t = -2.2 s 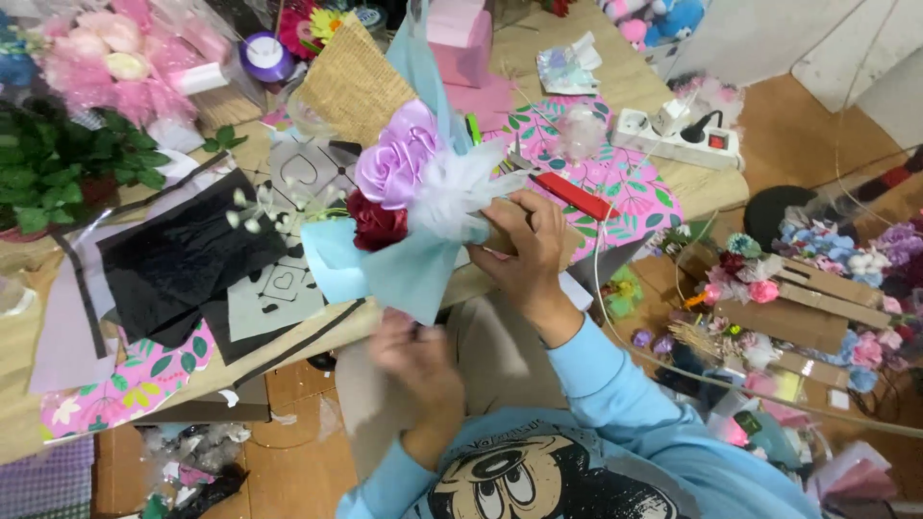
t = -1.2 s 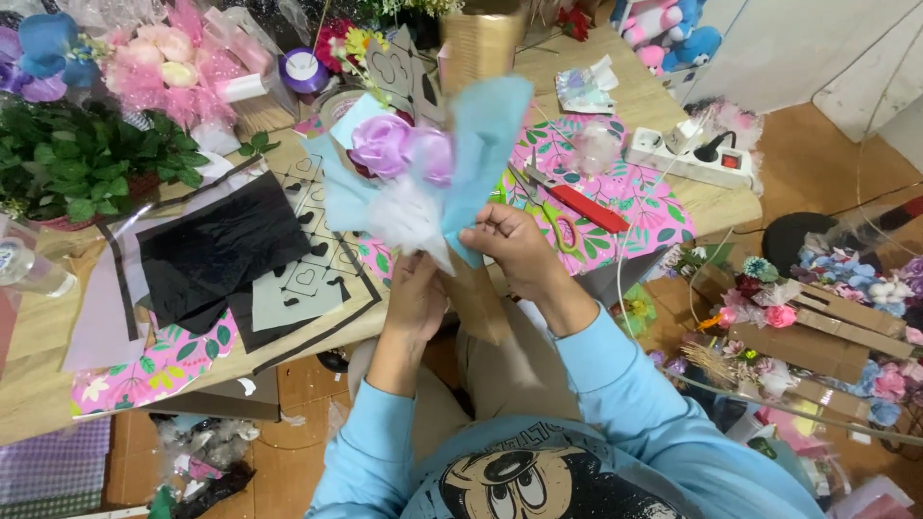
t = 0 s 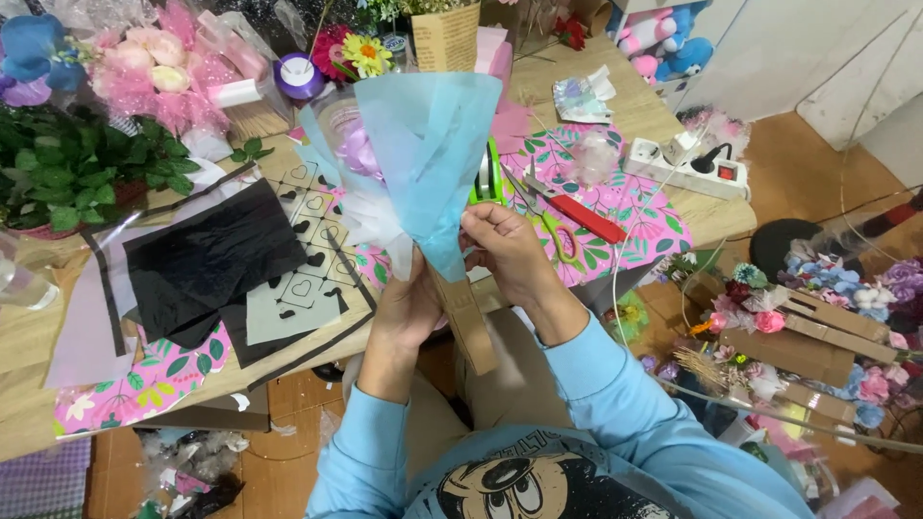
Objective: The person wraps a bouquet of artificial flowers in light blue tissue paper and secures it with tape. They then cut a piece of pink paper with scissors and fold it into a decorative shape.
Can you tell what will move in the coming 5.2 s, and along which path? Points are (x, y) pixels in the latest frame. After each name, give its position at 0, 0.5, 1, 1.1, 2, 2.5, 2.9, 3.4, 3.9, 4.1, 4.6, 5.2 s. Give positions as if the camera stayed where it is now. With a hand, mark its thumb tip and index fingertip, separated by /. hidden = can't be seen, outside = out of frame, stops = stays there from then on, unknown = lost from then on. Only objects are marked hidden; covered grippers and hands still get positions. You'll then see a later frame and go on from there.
bouquet of artificial roses wrapped in light blue paper: (415, 206) (383, 200) (390, 204) (390, 192) (444, 193) (450, 191) (441, 196) (363, 204) (347, 213) (344, 210) (348, 210) (363, 216)
left hand: (419, 239)/(446, 220) (398, 252)/(428, 243) (395, 249)/(420, 228) (400, 252)/(404, 233) (450, 257)/(422, 248) (452, 248)/(445, 233) (461, 257)/(438, 237) (401, 252)/(389, 239) (372, 274)/(369, 255) (369, 265)/(367, 247) (359, 254)/(336, 230) (377, 262)/(350, 239)
right hand: (465, 218)/(461, 219) (454, 225)/(451, 205) (443, 255)/(441, 208) (450, 251)/(453, 203) (464, 244)/(478, 245) (467, 233)/(473, 238) (465, 244)/(468, 251) (513, 203)/(517, 190) (491, 186)/(499, 195) (486, 184)/(497, 189) (502, 210)/(508, 217) (497, 220)/(500, 222)

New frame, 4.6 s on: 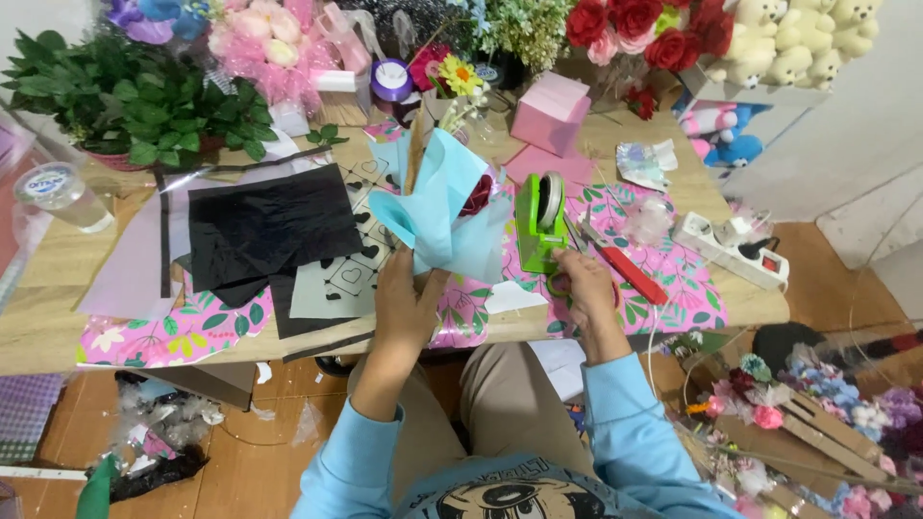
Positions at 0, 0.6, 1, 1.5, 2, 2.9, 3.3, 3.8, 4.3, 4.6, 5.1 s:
bouquet of artificial roses wrapped in light blue paper: (440, 216) (451, 226) (462, 241) (468, 250) (462, 253) (461, 258) stops
left hand: (443, 260)/(420, 232) (456, 272)/(428, 244) (458, 283)/(430, 254) (463, 296)/(441, 265) (463, 286)/(440, 270) (458, 267)/(441, 266) (466, 274)/(438, 270) (461, 270)/(439, 283) (456, 273)/(439, 279) (460, 271)/(442, 276) (464, 275)/(447, 277)
right hand: (558, 250)/(561, 258) (551, 258)/(553, 261) (546, 252)/(559, 231) (485, 264)/(473, 257) (476, 262)/(459, 252) (465, 262)/(456, 242) (473, 257)/(453, 229) (464, 255)/(444, 225) (464, 270)/(457, 271) (467, 264)/(462, 265) (464, 265)/(459, 260)

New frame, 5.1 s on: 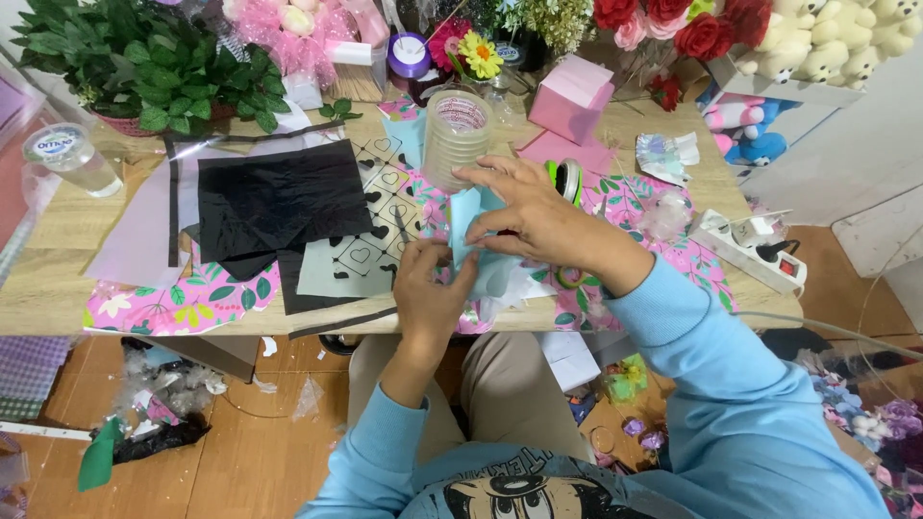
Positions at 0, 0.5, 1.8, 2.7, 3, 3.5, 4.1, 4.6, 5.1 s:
left hand: (474, 257)/(456, 258) (476, 262)/(457, 258) (466, 257)/(448, 247) (444, 242)/(445, 245) (440, 236)/(438, 241) (435, 242)/(436, 246) (423, 251)/(420, 252) (433, 251)/(429, 246) (441, 253)/(429, 234)
right hand: (475, 246)/(470, 241) (478, 246)/(468, 243) (485, 222)/(463, 250) (499, 243)/(463, 247) (489, 249)/(458, 232) (467, 262)/(456, 195) (453, 250)/(436, 198) (460, 254)/(445, 182) (461, 253)/(449, 187)

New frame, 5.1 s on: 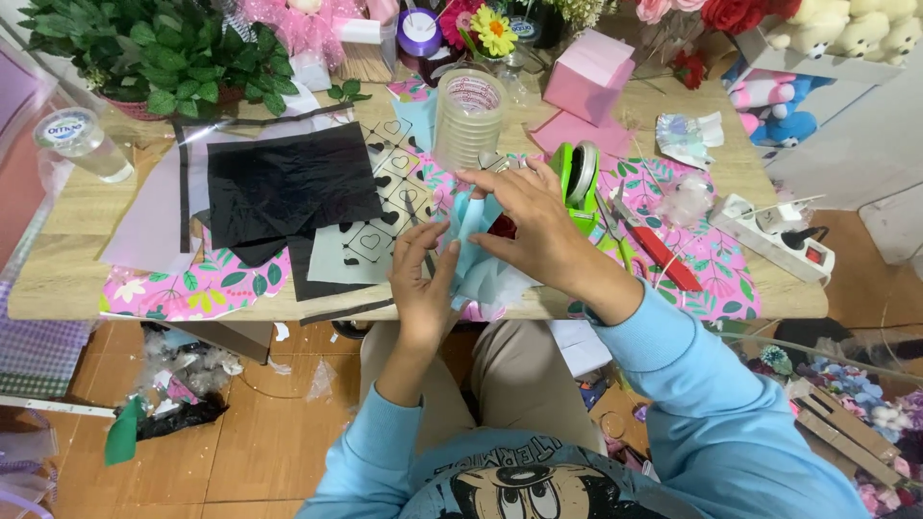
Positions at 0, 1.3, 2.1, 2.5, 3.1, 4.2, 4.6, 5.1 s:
bouquet of artificial roses wrapped in light blue paper: (479, 241) (484, 239) (486, 242) (480, 242) (457, 195) (547, 178) (540, 179) (532, 178)
left hand: (454, 241)/(442, 222) (469, 249)/(458, 235) (475, 257)/(462, 240) (482, 331)/(409, 263) (486, 279)/(417, 227) (495, 212)/(486, 168) (484, 198)/(473, 172) (487, 201)/(474, 175)
right hand: (475, 242)/(462, 173) (477, 241)/(469, 173) (478, 242)/(470, 174) (482, 231)/(481, 163) (579, 256)/(596, 252) (517, 270)/(520, 244) stops

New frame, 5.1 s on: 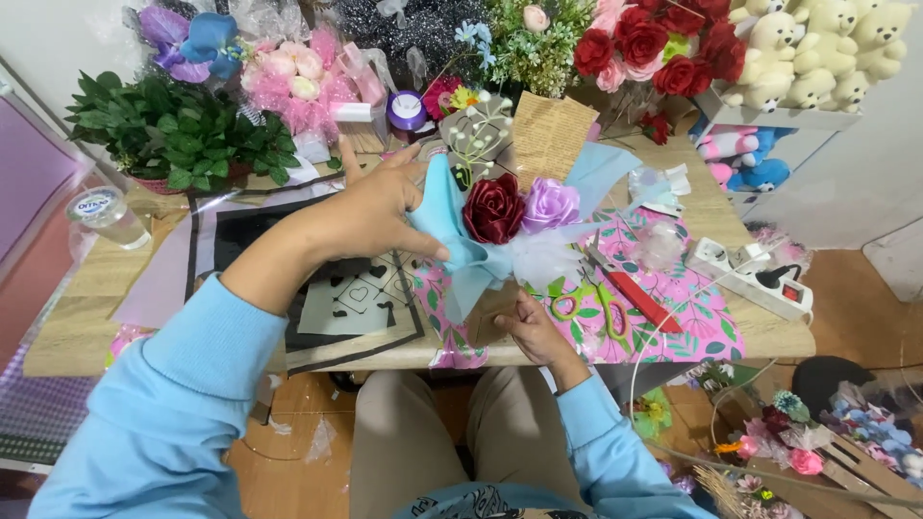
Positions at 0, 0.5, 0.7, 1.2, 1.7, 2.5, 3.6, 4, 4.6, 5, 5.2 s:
bouquet of artificial roses wrapped in light blue paper: (502, 235) (510, 217) (517, 184) (481, 152) (452, 148) (453, 148) (442, 148) (400, 199) (399, 216) (395, 226) (386, 225)
left hand: (446, 258)/(436, 236) (399, 188)/(393, 146) (469, 285)/(444, 240) (471, 265)/(451, 227) (452, 261)/(435, 230) (454, 259)/(432, 222) (448, 252)/(426, 223) (456, 263)/(433, 243) (469, 274)/(440, 253) (468, 284)/(439, 259) (454, 276)/(427, 254)
right hand: (499, 322)/(502, 300) (491, 314)/(500, 280) (486, 297)/(501, 260) (475, 254)/(497, 214) (454, 255)/(470, 219) (456, 257)/(471, 220) (461, 260)/(468, 232) (533, 280)/(534, 261) (558, 256)/(561, 266) (549, 251)/(554, 258) (569, 246)/(579, 253)

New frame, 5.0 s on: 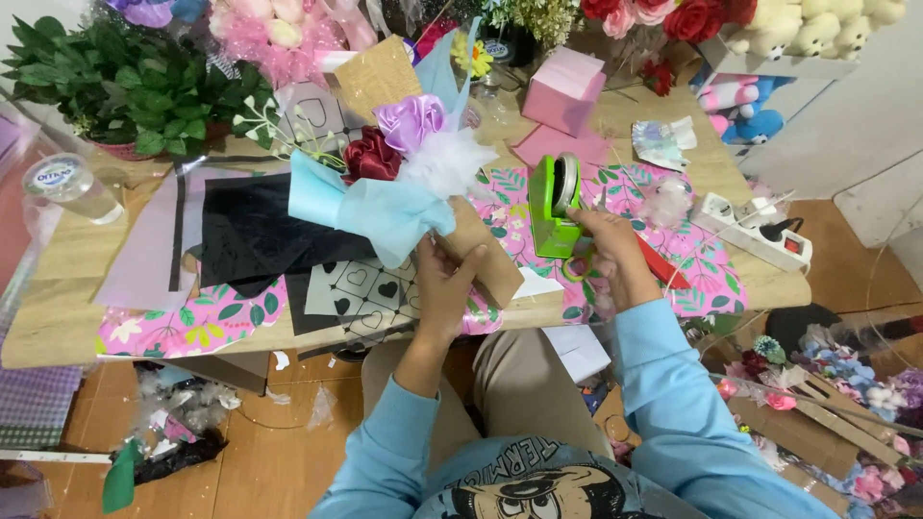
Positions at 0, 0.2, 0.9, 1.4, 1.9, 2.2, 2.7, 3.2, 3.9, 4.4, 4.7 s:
bouquet of artificial roses wrapped in light blue paper: (404, 187) (396, 187) (408, 201) (428, 211) (426, 220) (424, 219) (440, 218) (439, 223) (445, 223) (461, 222) (473, 217)
left hand: (485, 248)/(451, 222) (473, 240)/(440, 218) (473, 242)/(444, 221) (481, 250)/(479, 235) (464, 241)/(477, 238) (465, 247)/(477, 243) (478, 253)/(492, 240) (486, 256)/(498, 246) (488, 256)/(503, 253) (490, 256)/(493, 248) (494, 251)/(498, 249)
right hand: (560, 211)/(564, 217) (580, 205)/(589, 211) (573, 250)/(573, 247) (472, 274)/(475, 255) (484, 289)/(486, 272) (491, 268)/(491, 260) (493, 258)/(491, 252) (488, 264)/(488, 253) (486, 267)/(508, 232) (486, 244)/(512, 219) (494, 240)/(521, 217)

